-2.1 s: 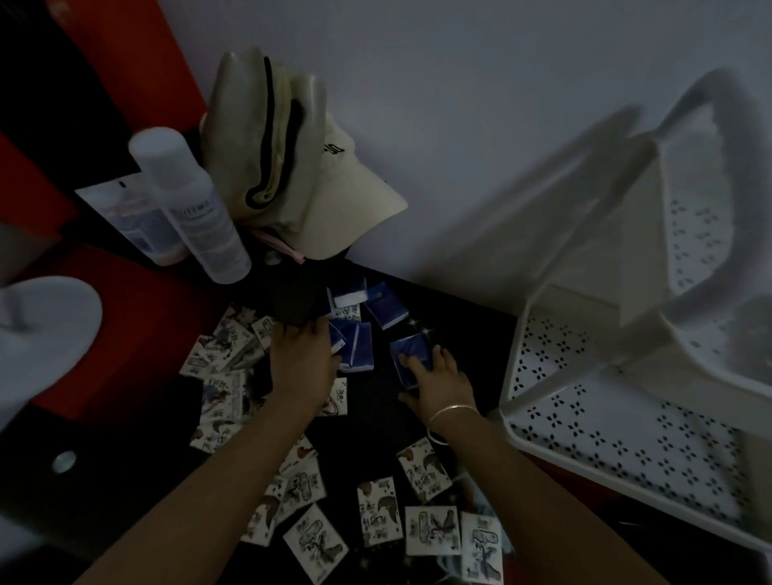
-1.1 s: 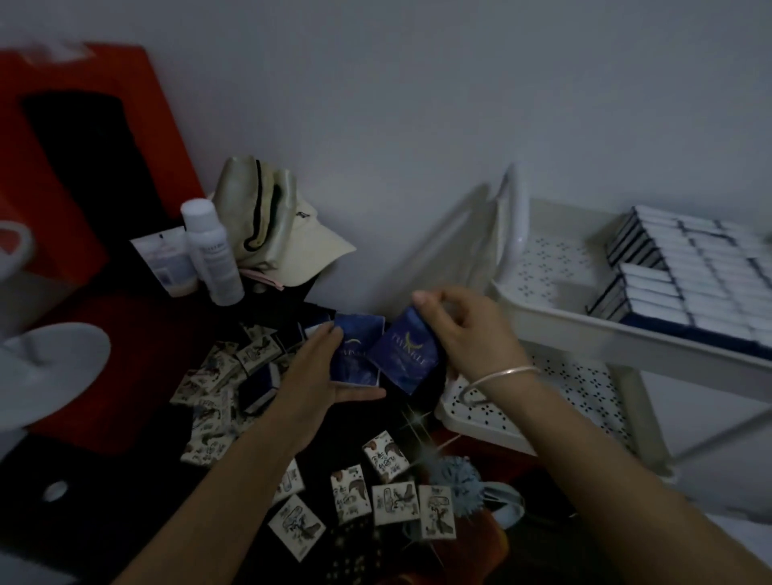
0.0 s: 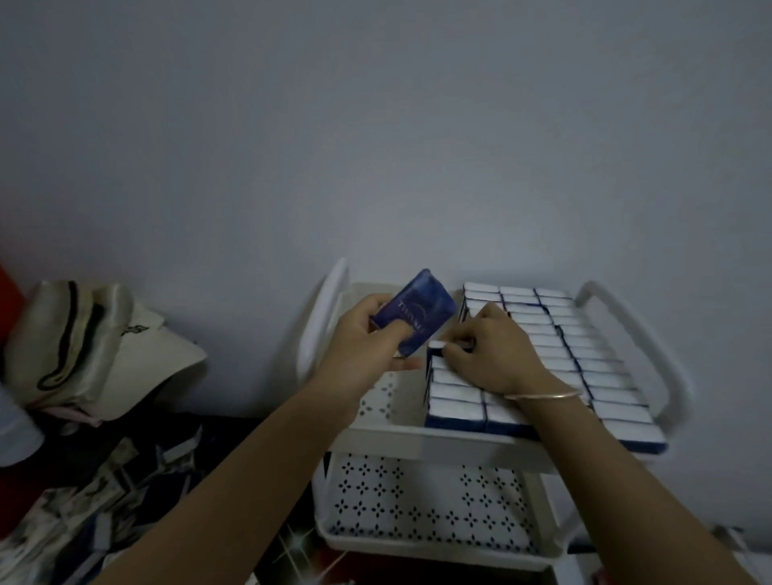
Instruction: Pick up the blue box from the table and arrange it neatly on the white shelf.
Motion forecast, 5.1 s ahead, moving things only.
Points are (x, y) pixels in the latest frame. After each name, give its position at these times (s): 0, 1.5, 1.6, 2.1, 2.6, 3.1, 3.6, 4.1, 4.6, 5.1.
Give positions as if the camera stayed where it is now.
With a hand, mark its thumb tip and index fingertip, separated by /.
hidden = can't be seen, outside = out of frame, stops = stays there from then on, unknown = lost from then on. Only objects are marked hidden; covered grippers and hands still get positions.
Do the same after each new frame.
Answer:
blue box: (416, 311) (448, 342) stops
blue box: hidden hidden hidden hidden (151, 500) (157, 501) (174, 450) (222, 406) (474, 285) (452, 322)
blue box: (75, 553) (75, 553) (75, 553) (75, 553) (79, 541) (104, 540) (92, 515) (164, 419) (368, 342) (408, 301)
left hand: (407, 322)/(414, 306) (409, 348)/(441, 337) (409, 339)/(433, 326) (198, 475)/(229, 478) (53, 568)/(73, 527) (110, 554)/(94, 511) (100, 531)/(92, 498) (130, 416)/(173, 395) (364, 340)/(381, 324) (401, 311)/(405, 289)
right hand: (447, 341)/(445, 351) (467, 331)/(451, 336) (474, 329)/(454, 329) (265, 435)/(227, 449) (184, 524)/(175, 481) (169, 510)/(179, 456) (172, 464)/(178, 440) (225, 374)/(230, 371) (489, 285)/(508, 269) (451, 324)/(446, 308)

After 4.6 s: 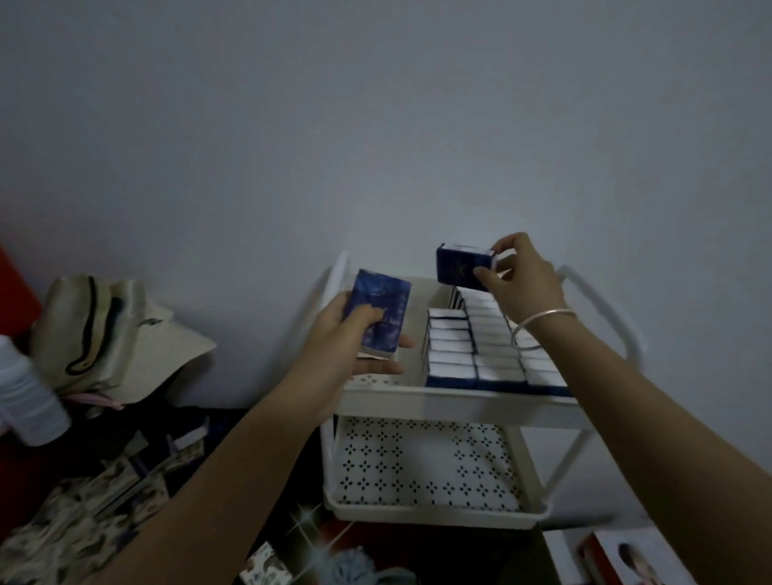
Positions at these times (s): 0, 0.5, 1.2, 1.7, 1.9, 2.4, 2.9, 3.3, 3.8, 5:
blue box: (464, 267) (445, 303) stops
blue box: (378, 314) (408, 285) (436, 305) (441, 300) stops
blue box: (194, 477) (194, 477) (194, 477) (194, 477) (194, 477) (194, 477) (192, 477) (224, 487) (225, 502) (442, 282)
blue box: (140, 552) (140, 552) (140, 552) (140, 552) (140, 552) (140, 552) (162, 538) (155, 527) (139, 503) (399, 268)
left hand: (375, 311)/(389, 298) (400, 295)/(403, 275) (420, 318)/(433, 307) (416, 318)/(423, 287) (369, 359)/(382, 343) (156, 483)/(169, 475) (150, 547)/(143, 510) (144, 542)/(138, 523) (143, 502)/(130, 480) (392, 266)/(389, 253)
right hand: (477, 267)/(492, 253) (445, 306)/(439, 292) (459, 300)/(447, 299) (464, 296)/(444, 283) (425, 287)/(400, 280) (245, 493)/(227, 488) (212, 519)/(188, 474) (228, 491)/(236, 484) (225, 510)/(240, 480) (442, 285)/(437, 272)

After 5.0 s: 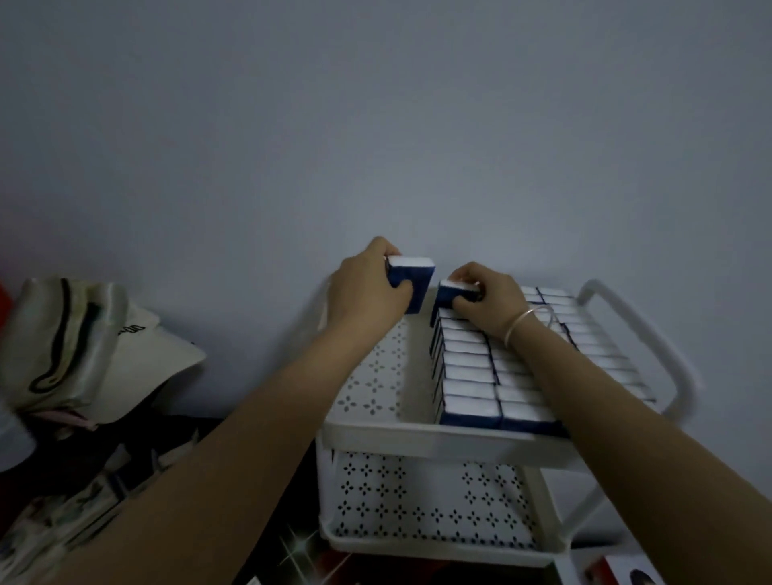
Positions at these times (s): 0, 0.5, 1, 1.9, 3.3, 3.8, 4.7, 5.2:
blue box: (410, 281) (440, 300) (453, 300) stops
blue box: hidden hidden hidden (211, 450) (209, 467) (437, 273) (447, 293) (453, 292)
blue box: (173, 449) (173, 449) (173, 449) (173, 449) (159, 440) (346, 263) (433, 268) (450, 276)
left hand: (402, 279)/(399, 263) (429, 307)/(443, 302) (442, 312)/(438, 287) (134, 503)/(154, 482) (145, 445)/(158, 439) (331, 278)/(323, 239) (422, 281)/(423, 269) (431, 289)/(440, 272)
right hand: (456, 299)/(451, 284) (461, 296)/(451, 299) (469, 289)/(458, 284) (221, 474)/(218, 435) (215, 435)/(171, 426) (434, 253)/(447, 241) (459, 291)/(444, 283) (480, 280)/(446, 264)

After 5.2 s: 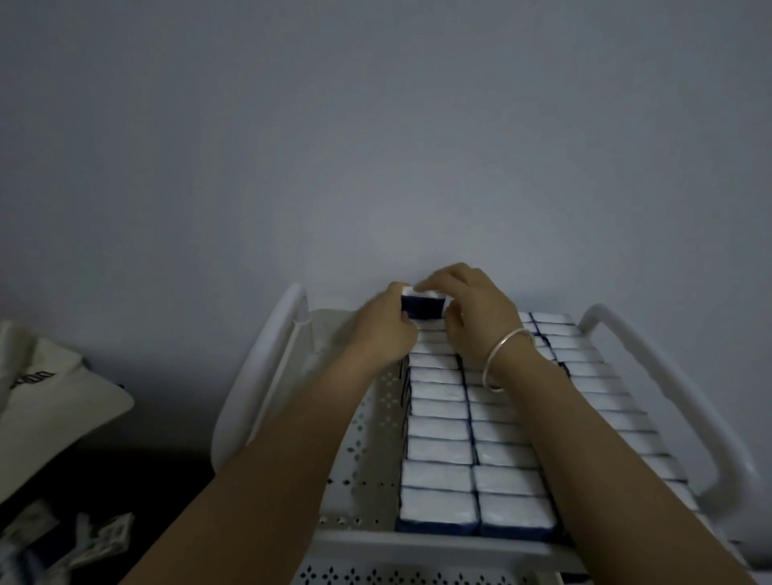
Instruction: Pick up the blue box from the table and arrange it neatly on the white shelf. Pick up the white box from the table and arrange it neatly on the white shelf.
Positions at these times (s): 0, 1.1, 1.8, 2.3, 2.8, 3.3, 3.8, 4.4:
white illustrated box: hidden outside outside outside outside (366, 514) (361, 509) (366, 508)
white illustrated box: hidden outside outside outside outside (294, 427) (377, 442) (372, 482)
left hand: (403, 318)/(415, 296) (353, 363)/(375, 352) outside outside outside (308, 426)/(286, 385) (366, 445)/(380, 421) (343, 455)/(383, 464)
right hand: (460, 309)/(419, 288) (405, 323)/(381, 312) outside outside outside (355, 485)/(373, 453) (361, 506)/(366, 477) (431, 475)/(386, 423)

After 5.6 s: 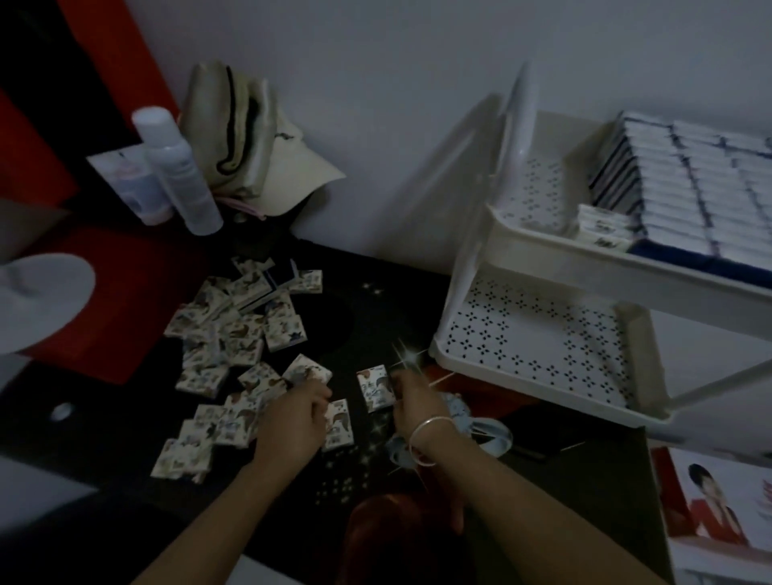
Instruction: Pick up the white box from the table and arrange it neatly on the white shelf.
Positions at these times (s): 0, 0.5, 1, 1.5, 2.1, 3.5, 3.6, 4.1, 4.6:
white illustrated box: (376, 387) (369, 402) (414, 440) (556, 336) (721, 70) (598, 213) stops
white illustrated box: (338, 425) (332, 423) (347, 410) (505, 246) (679, 39) (601, 188) (598, 191) hidden hidden
left hand: (316, 403)/(331, 393) (334, 430)/(330, 395) (353, 425)/(347, 399) (507, 268)/(500, 214) (661, 49)/(662, 21) (568, 193)/(579, 179) (572, 190)/(579, 185) (621, 169)/(568, 184) (356, 211)/(382, 229)
right hand: (400, 398)/(391, 375) (366, 409)/(368, 378) (402, 444)/(416, 403) (506, 322)/(557, 300) (715, 67)/(741, 20) (584, 202)/(580, 191) (584, 195)/(590, 205) (607, 197)/(591, 194) (587, 207)/(559, 215)

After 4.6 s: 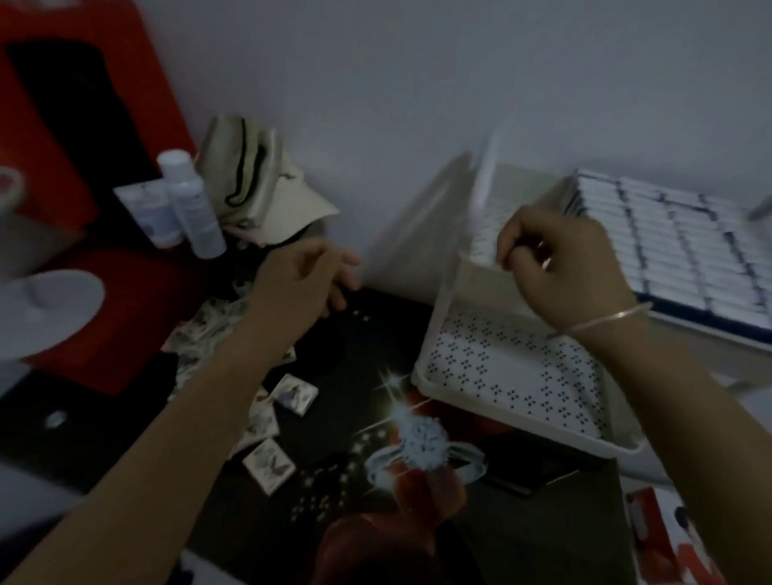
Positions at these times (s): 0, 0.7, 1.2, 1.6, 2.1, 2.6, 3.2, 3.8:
white illustrated box: (294, 393) (284, 397) (316, 413) (359, 421) (479, 238) (592, 173) (544, 220) (543, 238)
white illustrated box: (269, 466) (261, 464) (273, 466) (295, 465) (407, 227) (591, 116) (568, 176) (563, 215)
left hand: (334, 246)/(355, 262) (280, 519)/(267, 493) (293, 472)/(272, 427) (318, 462)/(297, 439) (401, 243)/(392, 195) (559, 141)/(540, 136) (524, 178)/(523, 191) (533, 218)/(527, 231)
right hand: (520, 249)/(497, 255) (278, 402)/(305, 385) (317, 409)/(323, 403) (370, 417)/(359, 401) (476, 256)/(482, 200) (574, 156)/(579, 167) (540, 225)/(554, 225) (556, 215)/(544, 197)

